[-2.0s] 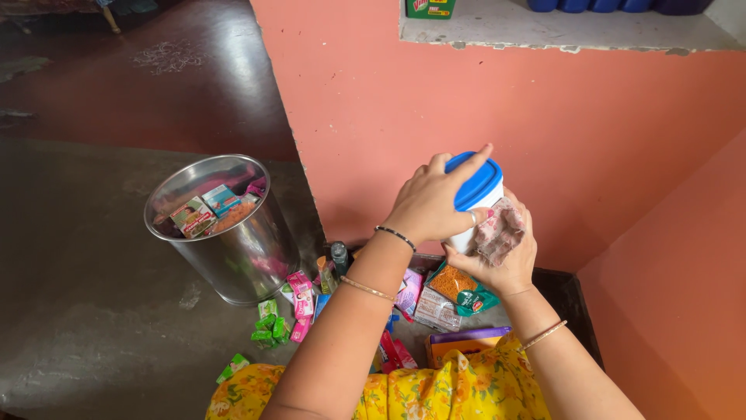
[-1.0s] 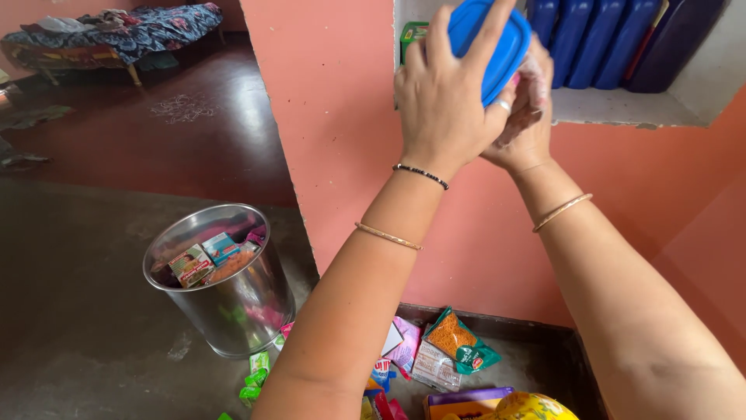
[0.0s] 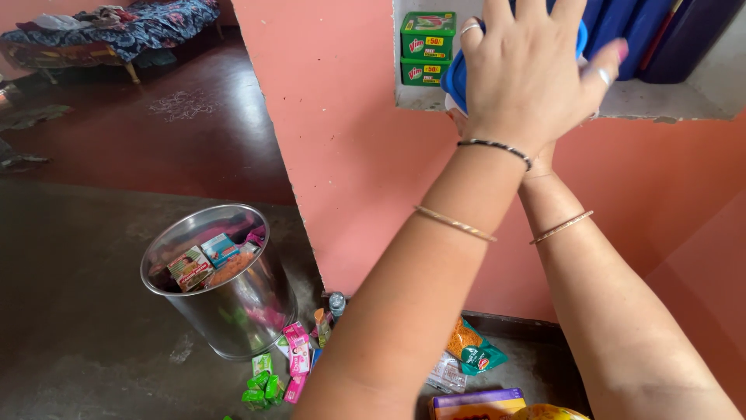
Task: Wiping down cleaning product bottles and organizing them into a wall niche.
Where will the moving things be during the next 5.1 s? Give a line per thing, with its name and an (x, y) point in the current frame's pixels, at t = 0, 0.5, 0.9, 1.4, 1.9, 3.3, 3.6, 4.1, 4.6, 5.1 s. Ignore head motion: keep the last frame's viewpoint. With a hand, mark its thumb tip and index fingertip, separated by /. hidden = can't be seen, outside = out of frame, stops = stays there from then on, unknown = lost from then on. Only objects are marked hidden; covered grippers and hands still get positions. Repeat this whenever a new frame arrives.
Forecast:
white container with blue lid: (495, 76) (478, 128) (457, 132) (465, 148) (472, 189) (428, 231) (404, 220) (406, 225) (423, 236) (397, 210)
pinkish cleaning rag: (553, 100) (550, 94) (465, 157) (476, 165) (538, 168) (493, 148) (462, 224) (460, 190) (473, 175) (459, 188)
left hand: (608, 50)/outside (477, 189)/(443, 103) (450, 169)/(423, 125) (452, 184)/(434, 136) (409, 202)/(455, 197) (414, 253)/(411, 195) (402, 241)/(393, 195) (389, 249)/(409, 207) (417, 253)/(405, 191) (397, 220)/(384, 180)
right hand: (455, 115)/(502, 55) (484, 122)/(492, 88) (479, 149)/(505, 91) (485, 156)/(524, 109) (523, 171)/(501, 156) (471, 168)/(445, 170) (447, 233)/(448, 198) (460, 198)/(438, 184) (400, 199)/(443, 128) (420, 208)/(429, 174)

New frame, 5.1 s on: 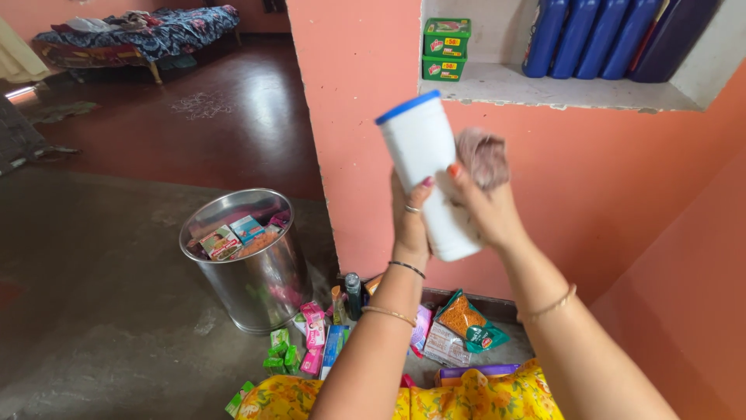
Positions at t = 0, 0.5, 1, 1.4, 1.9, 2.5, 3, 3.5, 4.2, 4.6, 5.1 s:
white container with blue lid: (429, 177) (450, 190) (447, 191) (465, 117) (522, 3) (518, 2) (522, 3) (523, 4) (519, 2) (519, 7) (516, 11)
pinkish cleaning rag: (484, 157) (499, 128) (487, 157) (512, 125) (546, 42) (531, 51) (526, 54) (525, 55) (518, 59) (504, 80) (503, 80)
left hand: (430, 184)/(415, 155) (438, 199)/(437, 162) (434, 195)/(431, 166) (449, 126)/(444, 85) (502, 50)/(483, 5) (498, 66)/(478, 37) (494, 71)/(481, 43) (491, 79)/(482, 45) (494, 79)/(481, 42) (509, 92)/(494, 59) (505, 96)/(493, 67)
right hand: (450, 173)/(457, 147) (499, 129)/(472, 115) (459, 168)/(466, 137) (458, 174)/(490, 90) (501, 64)/(544, 12) (513, 67)/(539, 46) (523, 66)/(532, 51) (518, 75)/(533, 64) (503, 76)/(526, 71) (508, 76)/(505, 78) (507, 85)/(505, 89)

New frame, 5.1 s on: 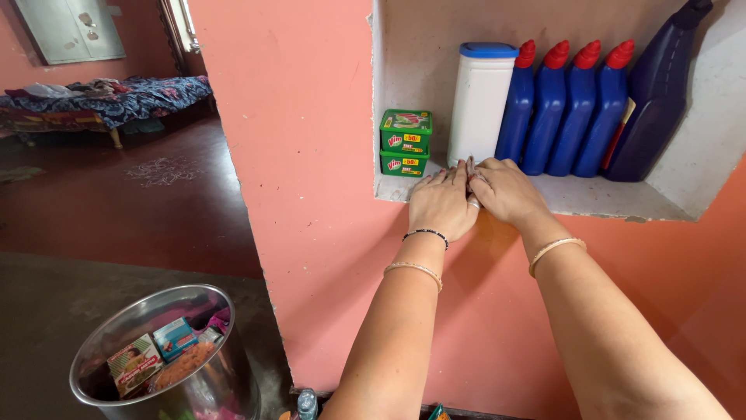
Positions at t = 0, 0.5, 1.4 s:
pinkish cleaning rag: (471, 173) (474, 172) (430, 161)
left hand: (474, 193)/(459, 159) (457, 177)/(429, 124) (424, 174)/(384, 130)
right hand: (476, 180)/(474, 181) (476, 179)/(470, 150) (419, 169)/(438, 158)

